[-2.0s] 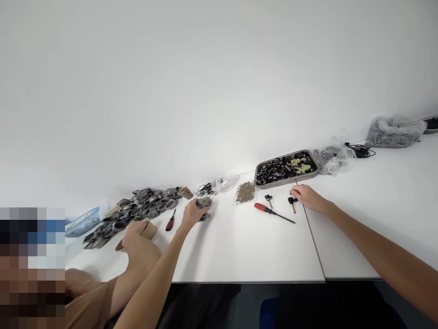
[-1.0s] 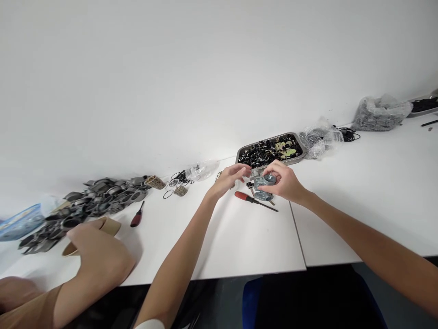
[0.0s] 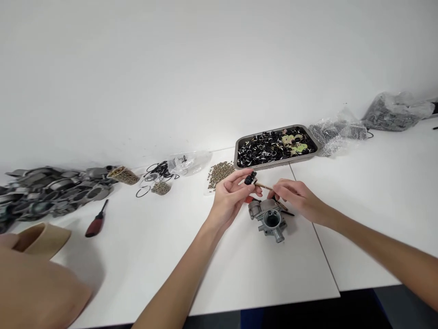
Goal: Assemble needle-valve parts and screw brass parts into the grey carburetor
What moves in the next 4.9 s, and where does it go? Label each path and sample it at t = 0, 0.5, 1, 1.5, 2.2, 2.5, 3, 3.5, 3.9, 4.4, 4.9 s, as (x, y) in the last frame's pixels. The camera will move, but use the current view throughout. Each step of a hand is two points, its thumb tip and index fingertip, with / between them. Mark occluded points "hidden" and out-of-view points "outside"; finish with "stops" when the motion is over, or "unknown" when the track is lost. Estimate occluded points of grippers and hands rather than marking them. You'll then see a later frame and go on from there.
brass valve shaft with black head: (257, 182) (263, 189) (263, 186) (264, 187) (245, 186) (232, 230) (240, 230) (245, 230) (260, 227) (258, 224) (256, 224)
left hand: (257, 186)/(252, 171) (264, 196)/(257, 183) (264, 193)/(257, 182) (266, 193)/(258, 183) (249, 191)/(243, 184) (235, 232)/(230, 226) (242, 233)/(239, 226) (250, 233)/(245, 224) (268, 230)/(261, 218) (261, 228)/(252, 213) (255, 224)/(251, 222)
right hand: (272, 186)/(271, 200) (272, 183)/(281, 200) (273, 183)/(277, 199) (273, 181)/(282, 201) (273, 221)/(262, 193) (280, 249)/(256, 203) (279, 249)/(255, 204) (278, 247)/(255, 203) (279, 243)/(255, 205) (278, 249)/(255, 205) (271, 226)/(270, 228)

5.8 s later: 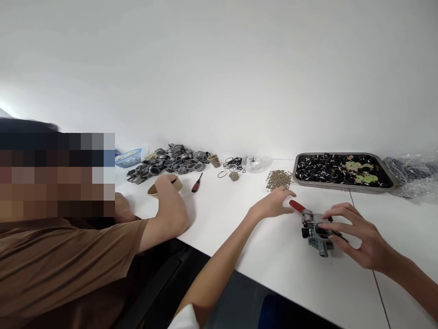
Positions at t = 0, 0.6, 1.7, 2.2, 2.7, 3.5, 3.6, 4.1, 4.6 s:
red-handled screwdriver: (300, 208) (259, 173) (248, 172) stops
round brass plate: hidden hidden hidden hidden (371, 169) (319, 220) (320, 225) (320, 231) (320, 231)
left hand: (294, 212)/(298, 200) (250, 159)/(250, 164) (244, 161)/(242, 165) stops
right hand: (332, 233)/(321, 230) (332, 226)/(320, 222) (369, 172)/(368, 175) (362, 179)/(366, 179) (366, 169)/(370, 173) (315, 213)/(319, 220) (317, 218)/(322, 225) (318, 225)/(323, 230) (318, 228)/(321, 229)

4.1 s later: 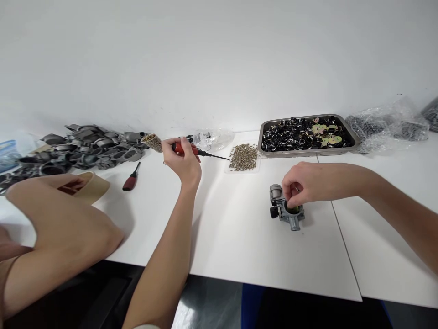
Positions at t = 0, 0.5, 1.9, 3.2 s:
red-handled screwdriver: (198, 152) (198, 152) (227, 156) (225, 131)
left hand: (183, 135)/(182, 143) (186, 135)/(183, 143) (208, 130)/(206, 143) (203, 90)/(205, 109)
right hand: (291, 202)/(297, 207) (291, 206)/(295, 205) (270, 180)/(270, 174) (277, 171)/(277, 172)

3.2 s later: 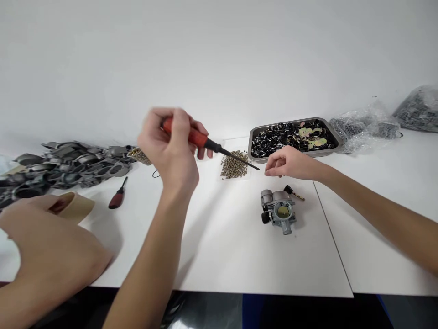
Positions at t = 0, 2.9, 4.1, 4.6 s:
tiny brass screw: (265, 173) (252, 186) stops
left hand: (184, 108)/(187, 126) (218, 135)/(207, 109) unknown
right hand: (266, 177)/(267, 178) (249, 190)/(253, 193) (249, 186)/(250, 189) (248, 186)/(250, 188)

